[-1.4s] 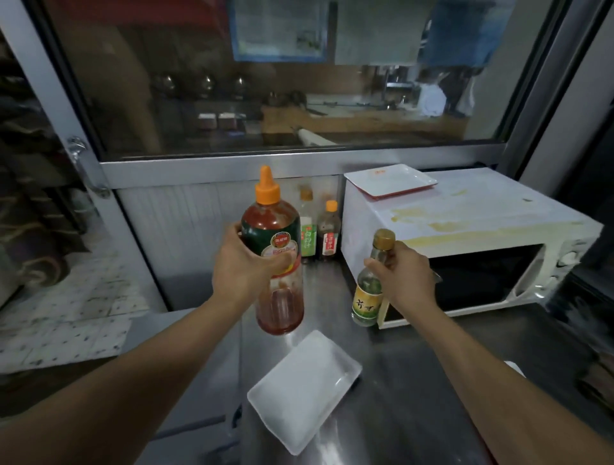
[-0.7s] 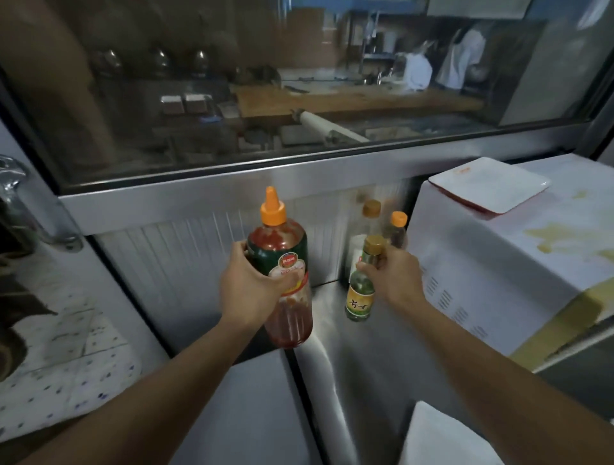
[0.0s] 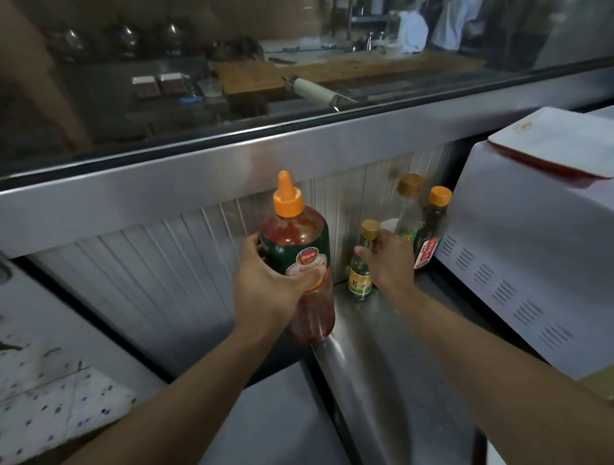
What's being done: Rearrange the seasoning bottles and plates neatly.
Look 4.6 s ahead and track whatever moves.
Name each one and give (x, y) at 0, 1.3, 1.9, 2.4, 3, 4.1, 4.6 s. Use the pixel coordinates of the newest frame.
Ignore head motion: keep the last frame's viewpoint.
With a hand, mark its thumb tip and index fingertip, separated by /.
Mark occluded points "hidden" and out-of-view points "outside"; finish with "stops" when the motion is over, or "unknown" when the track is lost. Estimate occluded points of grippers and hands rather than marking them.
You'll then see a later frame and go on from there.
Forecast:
large ketchup bottle with orange nozzle: (300, 266) (330, 257) (326, 253) (328, 259) stops
left hand: (326, 268)/(279, 234) (347, 257)/(305, 228) (340, 309)/(306, 280) (339, 326)/(303, 298) (436, 423)/(411, 359) outside outside
right hand: (355, 244)/(371, 244) (378, 296)/(381, 278) (389, 321)/(395, 286) (399, 339)/(403, 295) (514, 438)/(506, 361) outside outside

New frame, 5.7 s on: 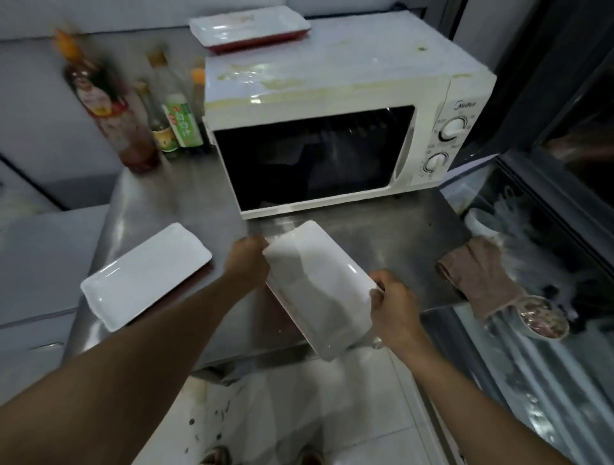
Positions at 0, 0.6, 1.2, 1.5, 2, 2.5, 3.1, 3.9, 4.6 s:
white rectangular plate with red underside: (319, 289) (195, 282) (145, 273) (157, 271) (161, 275) (161, 275) (163, 268) stops
left hand: (255, 257)/(266, 251) (95, 304)/(96, 301) (54, 331)/(59, 332) (88, 324)/(89, 329) (104, 321)/(99, 325) (105, 318)/(99, 324) (64, 272)/(43, 269) (154, 63)/(141, 60) (204, 45)/(187, 46)
right hand: (377, 290)/(367, 281) (261, 251)/(248, 246) (182, 220)/(181, 220) (175, 218)/(178, 217) (177, 224)/(183, 222) (175, 228)/(179, 223) (133, 203)/(144, 168) (239, 29)/outside (294, 26)/(301, 22)

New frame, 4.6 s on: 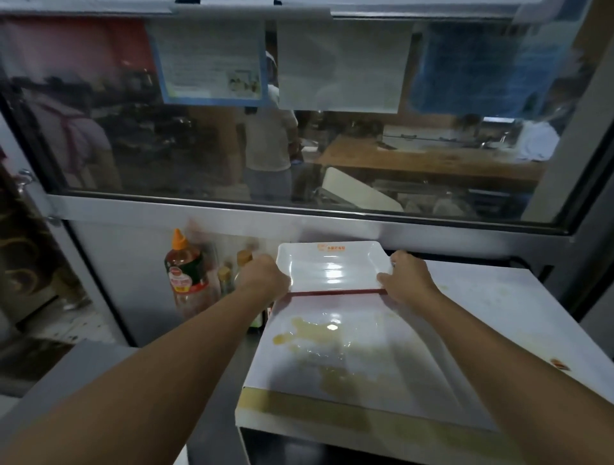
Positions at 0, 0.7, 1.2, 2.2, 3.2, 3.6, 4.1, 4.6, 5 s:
white rectangular plate with red underside: hidden hidden hidden hidden hidden outside (156, 452) (177, 394) (180, 391)
white rectangular plate with red underside: outside outside outside outside outside outside (166, 446) (184, 393) (185, 390)
white rectangular plate with red underside and orange logo: (334, 267) (265, 275) (86, 375) outside outside outside (163, 406) (188, 360) (191, 357)
left hand: (284, 276)/(269, 270) (197, 298)/(194, 294) outside outside outside outside (96, 429)/(100, 421) (139, 365)/(142, 363) (144, 361)/(147, 357)
right hand: (383, 274)/(391, 267) (332, 285)/(331, 276) (189, 375)/(189, 353) outside outside outside (215, 413)/(220, 405) (227, 374)/(233, 368) (228, 372)/(235, 366)

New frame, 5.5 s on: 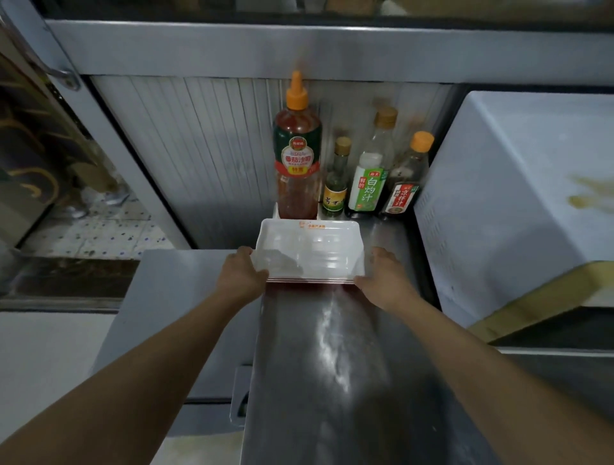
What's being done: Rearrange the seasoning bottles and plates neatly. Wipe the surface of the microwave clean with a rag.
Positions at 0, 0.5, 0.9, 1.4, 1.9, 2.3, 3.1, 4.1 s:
white rectangular plate with red underside: (310, 281) (320, 290) stops
left hand: (264, 269)/(250, 250) (326, 325)/(315, 287) outside/(382, 414) outside outside outside outside outside
right hand: (354, 276)/(368, 251) (410, 343)/(400, 296) outside/(499, 393) outside outside outside outside outside

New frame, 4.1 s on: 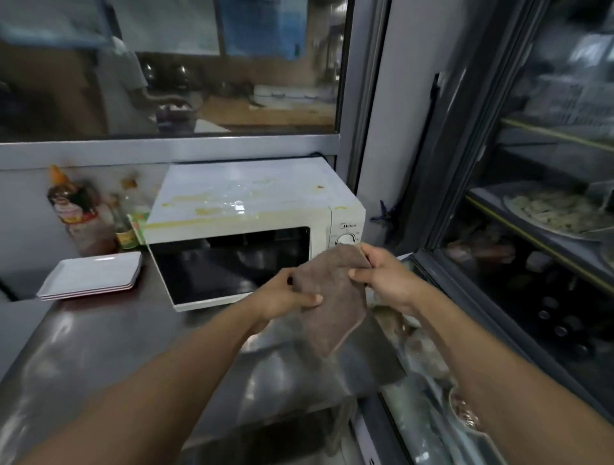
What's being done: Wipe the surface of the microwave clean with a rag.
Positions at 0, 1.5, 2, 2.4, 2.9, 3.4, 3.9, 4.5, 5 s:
brown rag: (332, 295) (336, 226) (321, 199) (322, 199) (296, 212) (256, 210) (247, 222) (238, 233) (209, 224)
left hand: (321, 299)/(312, 274) (287, 187)/(289, 180) (281, 183)/(282, 178) (256, 177)/(254, 174) (254, 178)/(250, 171) (207, 185)/(207, 174) (194, 195)/(194, 183) (168, 215)/(161, 200) (134, 220)/(132, 202)
right hand: (347, 274)/(338, 263) (315, 199)/(319, 185) (303, 171)/(305, 162) (300, 167)/(300, 162) (269, 184)/(258, 172) (228, 186)/(218, 174) (207, 198)/(197, 187) (188, 210)/(174, 197) (150, 209)/(143, 204)

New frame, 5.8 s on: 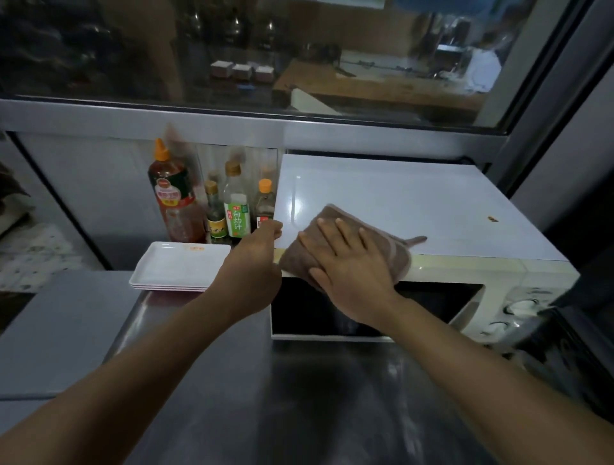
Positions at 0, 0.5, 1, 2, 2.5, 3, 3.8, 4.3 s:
brown rag: (345, 249) (507, 263) (507, 262) (517, 246) (522, 256) (559, 244) (549, 229) (499, 229)
left hand: (279, 260)/(282, 222) (349, 257)/(364, 235) (404, 249)/(421, 235) (444, 226)/(445, 216) (497, 225)/(481, 226) (527, 205)/(533, 195) (534, 222)/(525, 211) (453, 190)/(448, 172)
right hand: (314, 266)/(306, 229) (476, 274)/(467, 243) (481, 279)/(466, 247) (496, 246)/(497, 215) (564, 254)/(584, 246) (609, 244)/outside (584, 198)/(598, 191) (504, 212)/(515, 211)

